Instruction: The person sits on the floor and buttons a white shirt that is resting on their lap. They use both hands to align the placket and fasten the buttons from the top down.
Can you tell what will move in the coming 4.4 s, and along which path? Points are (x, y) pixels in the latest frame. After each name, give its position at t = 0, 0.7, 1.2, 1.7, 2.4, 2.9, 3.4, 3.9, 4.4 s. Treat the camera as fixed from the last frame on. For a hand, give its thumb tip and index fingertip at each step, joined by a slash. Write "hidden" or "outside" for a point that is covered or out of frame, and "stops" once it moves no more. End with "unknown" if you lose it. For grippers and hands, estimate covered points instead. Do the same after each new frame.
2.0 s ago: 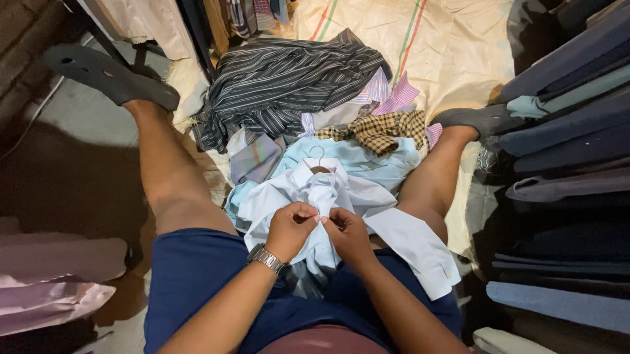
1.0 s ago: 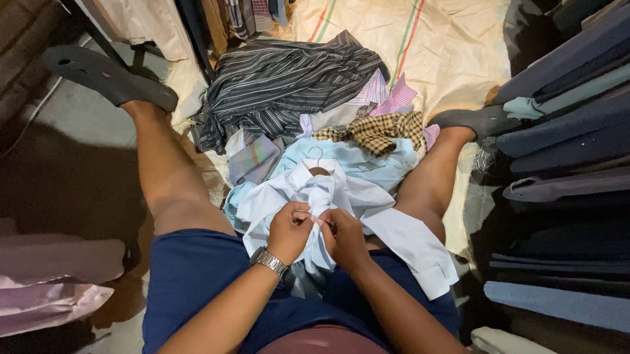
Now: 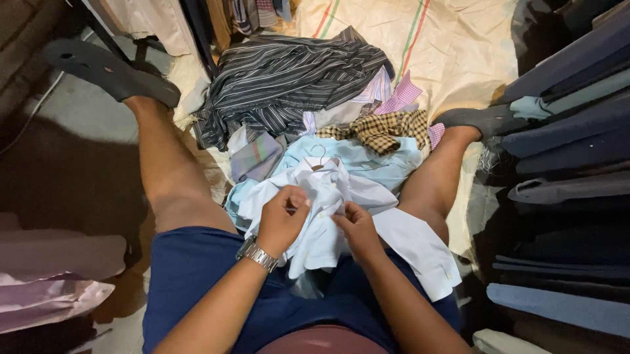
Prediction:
left hand: (309, 203)/(306, 198) (312, 212)/(309, 211) (320, 223)/(319, 218) (318, 220)/(319, 215) (314, 220)/(318, 215) (317, 219)/(322, 214) (315, 216)/(312, 206) (322, 216)/(317, 201) (320, 220)/(321, 202)
right hand: (330, 215)/(330, 210) (331, 215)/(332, 216) (325, 217)/(328, 224) (322, 220)/(328, 223) (322, 223)/(324, 219) (324, 220)/(324, 218) (325, 216)/(326, 218) (331, 212)/(330, 217) (324, 227)/(324, 226)

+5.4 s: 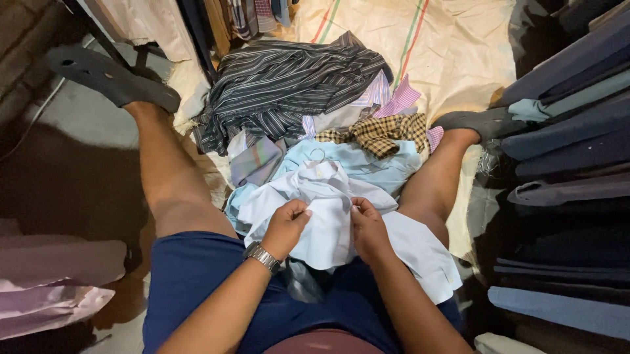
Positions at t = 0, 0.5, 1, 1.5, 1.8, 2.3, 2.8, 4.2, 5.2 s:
white button-up shirt on a black hanger: (326, 210) (324, 211) (317, 211) (313, 212) (313, 212) (319, 213) (314, 218) (325, 207) outside
left hand: (305, 212)/(309, 214) (297, 207)/(300, 210) (289, 202)/(291, 204) (269, 191)/(270, 193) (266, 192)/(268, 193) (298, 220)/(306, 213) (330, 281)/(320, 283) (328, 163)/(313, 125) outside
right hand: (352, 207)/(349, 204) (352, 207)/(348, 209) (339, 215)/(336, 205) (342, 220)/(336, 221) (343, 223)/(328, 214) (328, 242)/(322, 242) (323, 196)/(326, 188) (348, 150)/(355, 133) unknown

